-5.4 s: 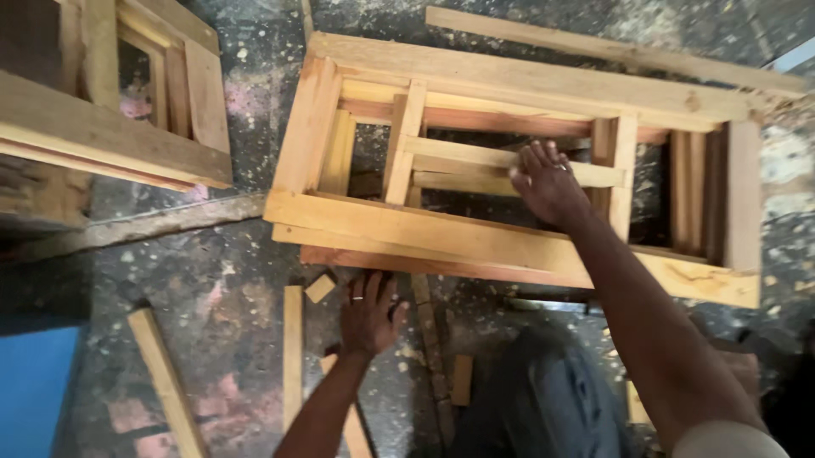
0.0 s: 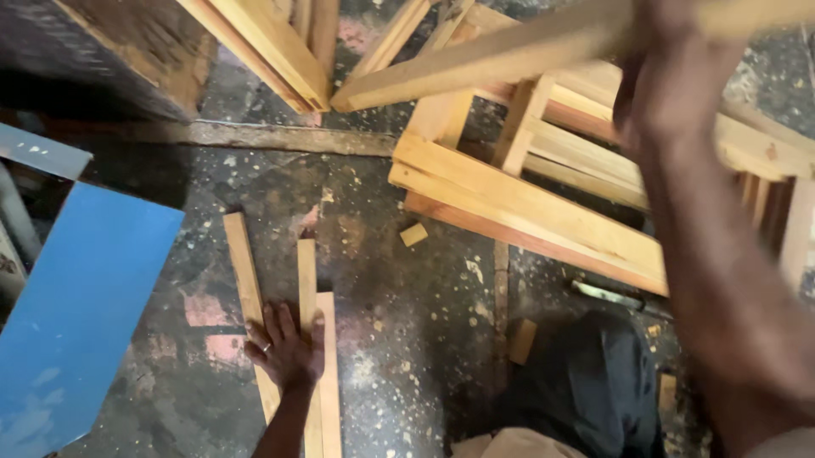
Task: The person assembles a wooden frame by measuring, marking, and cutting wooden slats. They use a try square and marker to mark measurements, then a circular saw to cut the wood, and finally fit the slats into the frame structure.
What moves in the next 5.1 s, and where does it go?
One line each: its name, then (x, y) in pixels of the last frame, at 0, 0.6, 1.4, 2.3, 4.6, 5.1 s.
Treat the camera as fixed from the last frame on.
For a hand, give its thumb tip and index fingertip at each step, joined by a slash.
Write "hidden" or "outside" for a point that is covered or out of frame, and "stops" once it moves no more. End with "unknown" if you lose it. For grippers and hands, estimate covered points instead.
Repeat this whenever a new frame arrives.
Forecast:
wooden frame with two notched crossbars: hidden (573, 118) (620, 163) (633, 190) stops
pale yellow wooden slat: (308, 343) (308, 343) (308, 343) (308, 343) (308, 343) (290, 335)
shorter pinkish wooden slat: (329, 379) (329, 379) (329, 379) (329, 379) (270, 331) (366, 330)
long tan wooden slat: (251, 312) (251, 312) (251, 312) (251, 312) (251, 312) (247, 333)
left hand: (320, 320)/(279, 305) (321, 317)/(280, 301) (314, 311)/(273, 292) (324, 305)/(284, 287) (286, 365)/(245, 353) (281, 353)/(228, 362)

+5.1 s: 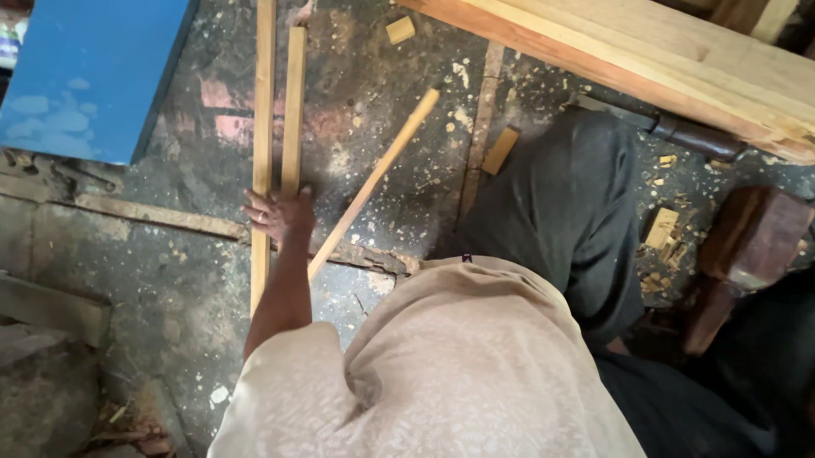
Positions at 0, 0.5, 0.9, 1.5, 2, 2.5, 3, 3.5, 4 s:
pale yellow wooden slat: (292, 153) (337, 73) outside outside outside outside outside outside outside
long tan wooden slat: (262, 153) (302, 182) stops
left hand: (305, 190)/(265, 192) (346, 166)/(342, 165) (625, 206)/(660, 186) (665, 195)/(698, 154) (783, 266)/outside (755, 148)/(789, 119) (660, 78)/(662, 88) (604, 88)/(612, 103) (612, 55)/(636, 67)

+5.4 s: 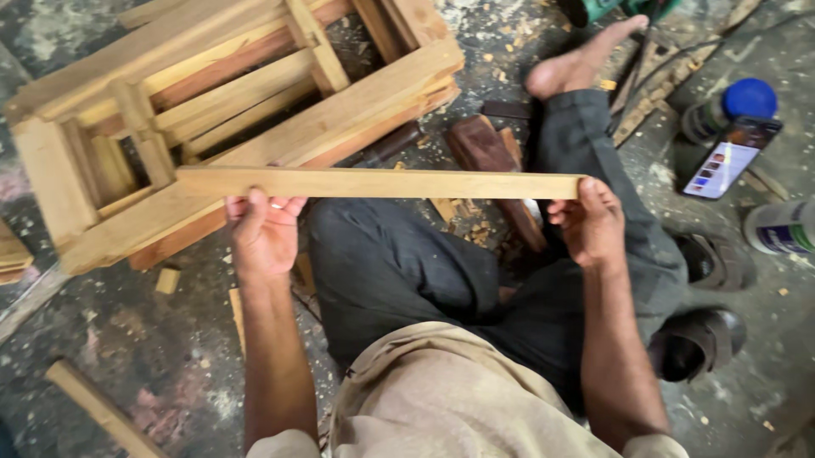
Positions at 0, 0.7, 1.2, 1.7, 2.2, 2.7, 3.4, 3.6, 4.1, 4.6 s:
pale yellow wooden slat: (382, 183) (524, 187) (482, 173) outside (230, 73) (225, 79) (212, 78) (221, 87) (278, 87) (325, 66)
left hand: (257, 199)/(249, 179) (391, 200)/(394, 194) (424, 216)/(437, 218) (290, 187)/(251, 140) (282, 180)/(254, 146) (282, 176)/(254, 142) (276, 147)/(244, 129) (251, 113)/(218, 87) (193, 230)/(172, 224) (156, 372)/(123, 381)
right hand: (589, 177)/(570, 185) (559, 196)/(560, 159) (585, 174)/(580, 151) (469, 89)/(474, 59) (263, 98)/(244, 69) (257, 105)/(235, 79) (248, 98)/(227, 46) (350, 43)/(362, 5) (384, 54)/(398, 17) (408, 42)/(419, 0)

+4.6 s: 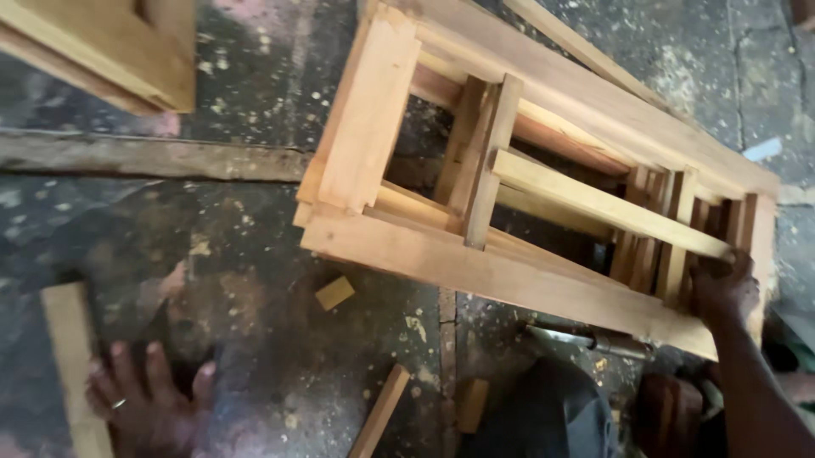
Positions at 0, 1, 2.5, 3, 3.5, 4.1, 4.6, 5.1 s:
pale yellow wooden slat: (611, 210) (748, 272) (661, 268) (652, 228) (623, 200) (611, 193) (628, 196) (632, 200)
blue and white marker: hidden hidden outside (805, 416) (742, 272) (731, 273) outside (757, 292)
left hand: (202, 364)/(148, 344) (568, 438)/(550, 381) (613, 270)/(630, 255) (641, 239)/(641, 194) (642, 227)/(631, 187) (640, 223)/(629, 185) (636, 224)/(628, 185) (631, 225)/(621, 185)
right hand: (680, 256)/(726, 244) outside outside (755, 382)/(757, 384) (704, 252)/(703, 244) (688, 253)/(691, 247) (777, 271)/(779, 271) (713, 272)/(716, 266)

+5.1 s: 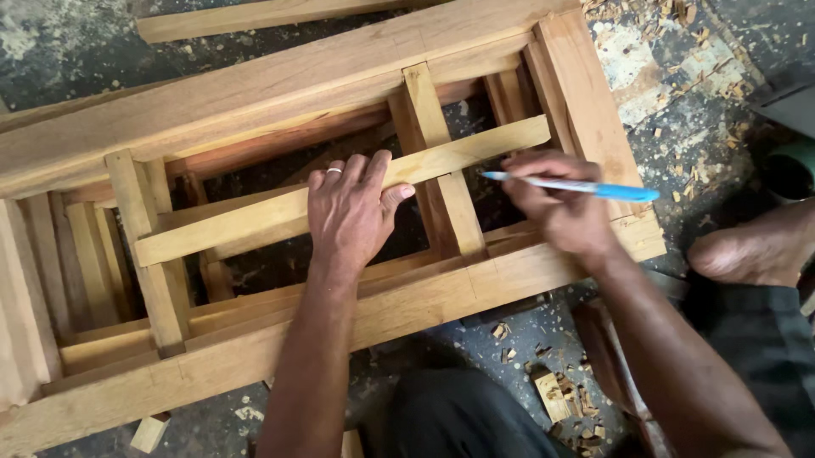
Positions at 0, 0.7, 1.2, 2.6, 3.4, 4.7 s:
pale yellow wooden slat: (346, 191) (342, 188) (341, 189) (343, 191) (381, 226) outside
blue and white marker: (570, 186) (519, 198) (518, 198) (515, 201) outside (667, 302)
left hand: (412, 188)/(383, 152) (412, 186)/(383, 149) (415, 186)/(384, 151) (415, 186)/(384, 151) (480, 209)/(469, 150) outside
right hand: (521, 187)/(517, 181) (476, 189)/(473, 178) (478, 191)/(475, 179) (484, 193)/(474, 186) outside (669, 306)/(663, 285)

